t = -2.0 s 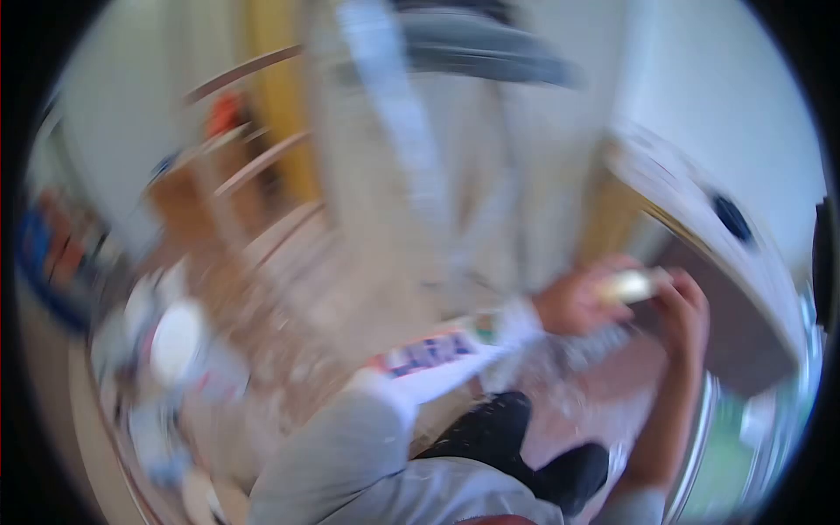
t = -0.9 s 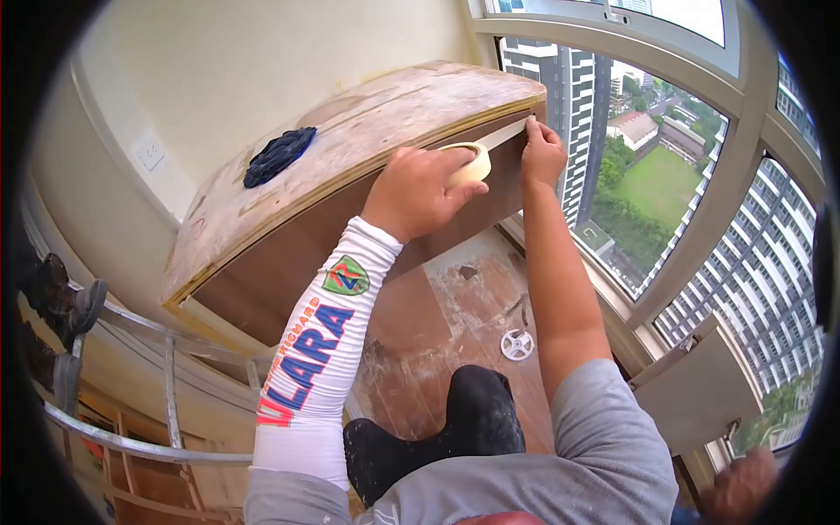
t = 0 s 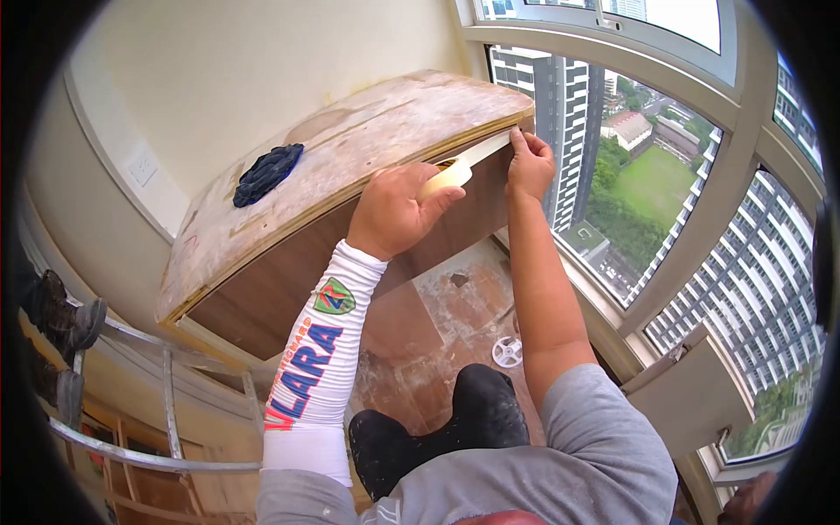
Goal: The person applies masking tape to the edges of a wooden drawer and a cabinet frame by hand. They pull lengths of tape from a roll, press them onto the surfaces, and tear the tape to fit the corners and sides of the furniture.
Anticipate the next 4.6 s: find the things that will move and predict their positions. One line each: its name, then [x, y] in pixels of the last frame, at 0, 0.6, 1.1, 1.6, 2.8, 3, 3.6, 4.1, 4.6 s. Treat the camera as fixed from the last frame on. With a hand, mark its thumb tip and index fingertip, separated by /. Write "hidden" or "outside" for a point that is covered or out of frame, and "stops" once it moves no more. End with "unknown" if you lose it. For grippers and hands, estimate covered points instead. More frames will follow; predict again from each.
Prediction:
roll of cream masking tape: [444, 180] [433, 178] [339, 248] [200, 379] [174, 330] stops
left hand: [467, 195]/[442, 179] [459, 187]/[428, 181] [345, 266]/[345, 231] [202, 377]/[199, 355] [180, 331]/[173, 342] [182, 328]/[172, 340] stops
right hand: [518, 128]/[521, 135] [511, 131]/[518, 133] [506, 128]/[513, 130] [503, 127]/[510, 128] [501, 125]/[513, 123] [503, 126]/[513, 124] [503, 125]/[512, 122] [492, 129]/[512, 125] [469, 151]/[518, 134]

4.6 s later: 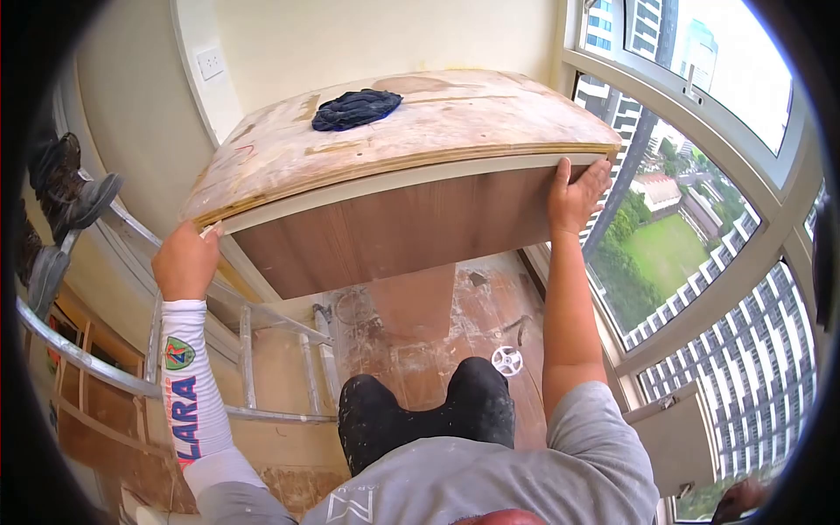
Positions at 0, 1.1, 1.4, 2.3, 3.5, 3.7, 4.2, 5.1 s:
roll of cream masking tape: [206, 231] [202, 245] [200, 249] hidden [174, 264] [174, 245] [183, 237] [179, 252]
left hand: [216, 230]/[196, 238] [212, 233]/[188, 238] [208, 244]/[192, 225] [198, 242]/[192, 243] [187, 260]/[144, 242] [191, 243]/[152, 223] [200, 240]/[172, 213] [200, 248]/[171, 223]
right hand: [563, 161]/[603, 162] [248, 267]/[223, 224] [256, 279]/[221, 226] [242, 285]/[211, 232] [243, 277]/[218, 237] [233, 272]/[208, 240] [405, 259]/[399, 259] [401, 276]/[404, 275]

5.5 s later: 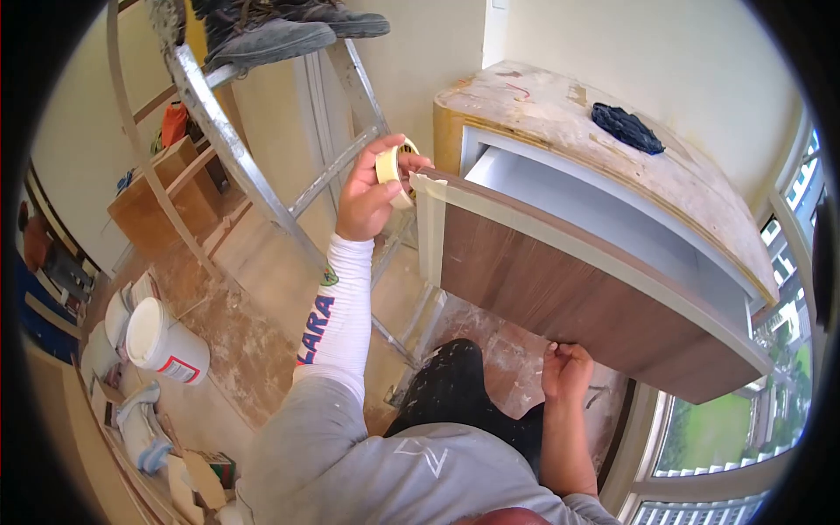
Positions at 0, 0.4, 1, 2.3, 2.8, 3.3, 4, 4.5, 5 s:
roll of cream masking tape: [398, 173] [383, 183] [381, 168] [394, 165] [373, 196] [398, 256] [623, 343] [648, 366] [657, 370]
wooden drawer with brown front: [587, 295] [638, 317] stops
left hand: [398, 184]/[400, 134] [396, 183]/[386, 147] [405, 171]/[394, 144] [414, 171]/[407, 150] [393, 195]/[383, 183] [401, 261]/[383, 233] [615, 375]/[639, 361] [633, 385]/[682, 360] [646, 390]/[686, 343]
right hand: [567, 344]/[573, 337] [486, 403]/[493, 376] [413, 185]/[434, 176] [426, 183]/[440, 167] [418, 186]/[438, 172] [424, 189]/[441, 172] [664, 378]/[670, 373] [644, 398]/[663, 381] [662, 381]/[665, 379]

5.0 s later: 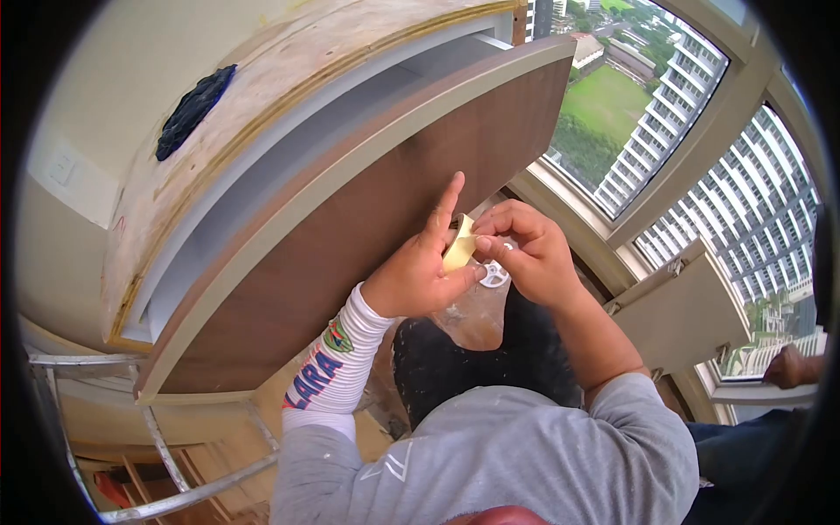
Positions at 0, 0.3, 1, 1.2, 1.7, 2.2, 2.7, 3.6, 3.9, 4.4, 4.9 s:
roll of cream masking tape: [459, 245] [535, 221] [593, 160] [603, 124] [595, 119] [607, 120] [606, 121] [600, 118] [602, 117] [616, 115] [608, 109]
left hand: [477, 273]/[455, 176] [532, 235]/[528, 188] [594, 96]/[597, 94] [584, 60]/[588, 56] [577, 49]/[578, 44] [605, 86]/[599, 60] [599, 83]/[612, 72] [587, 50]/[589, 45] [597, 75]/[603, 56] [599, 67]/[597, 43] [586, 43]/[573, 36]
right hand: [480, 245]/[482, 238] [544, 213]/[547, 208] [589, 170]/[586, 150] [607, 130]/[598, 126] [599, 124]/[593, 130] [610, 126]/[604, 128] [610, 126]/[602, 125] [605, 123]/[596, 127] [608, 122]/[598, 124] [624, 133]/[617, 127] [615, 122]/[602, 116]

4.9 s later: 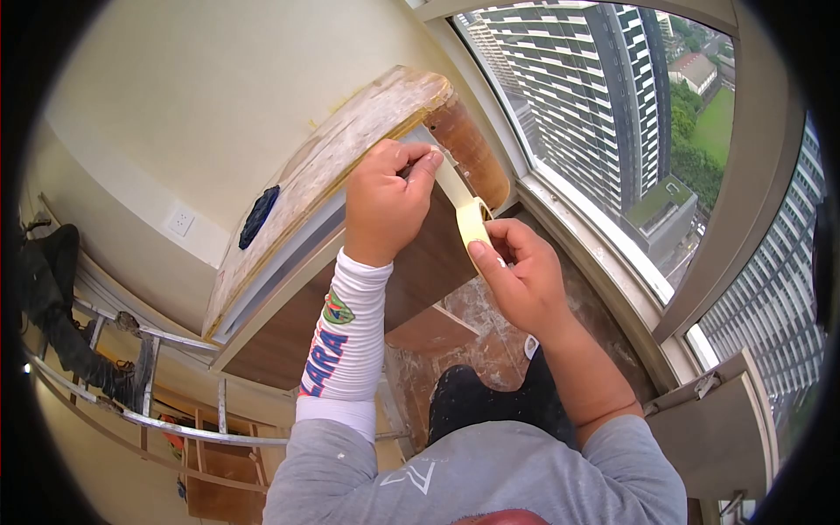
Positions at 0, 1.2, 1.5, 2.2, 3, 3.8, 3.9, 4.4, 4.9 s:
roll of cream masking tape: [475, 230] [493, 241] [504, 254] [530, 284] [512, 277] stops
right hand: [475, 246]/[474, 238] [480, 220]/[500, 208] [487, 223]/[503, 216] [518, 283]/[524, 268] [505, 261]/[508, 265] stops

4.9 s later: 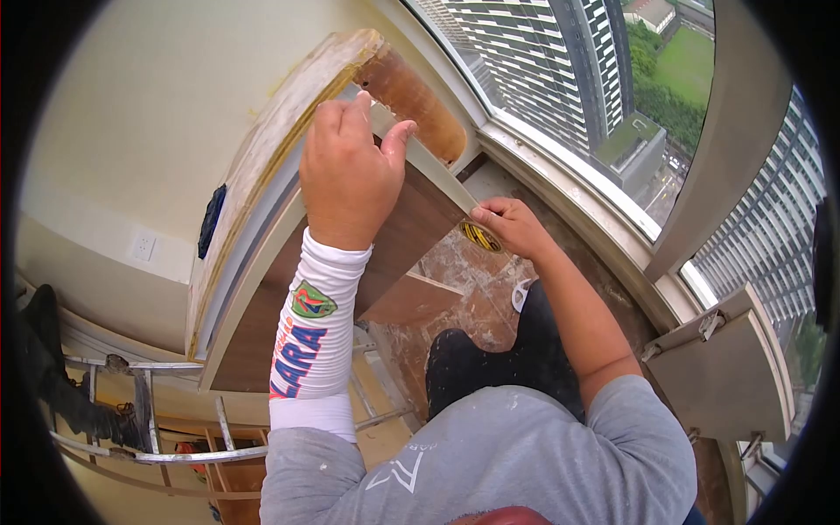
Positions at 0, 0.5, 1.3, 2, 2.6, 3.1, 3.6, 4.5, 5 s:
roll of cream masking tape: [480, 235] [478, 231] [474, 223] [464, 233] [473, 187] [480, 222] [488, 271] [427, 245] [424, 223]
left hand: [406, 125]/[365, 97] [417, 133]/[366, 97] [425, 143]/[363, 92] [423, 142]/[363, 95] [425, 142]/[360, 96] [410, 136]/[361, 97] [483, 259]/[475, 228] [342, 151]/[340, 147] [343, 108]/[338, 106]
right hand: [473, 213]/[472, 221] [470, 209]/[465, 211] [471, 208]/[465, 211] [464, 212]/[460, 221] [468, 198]/[476, 193] [475, 210]/[482, 213] [486, 268]/[477, 248] [433, 264]/[439, 193] [434, 229]/[437, 172]

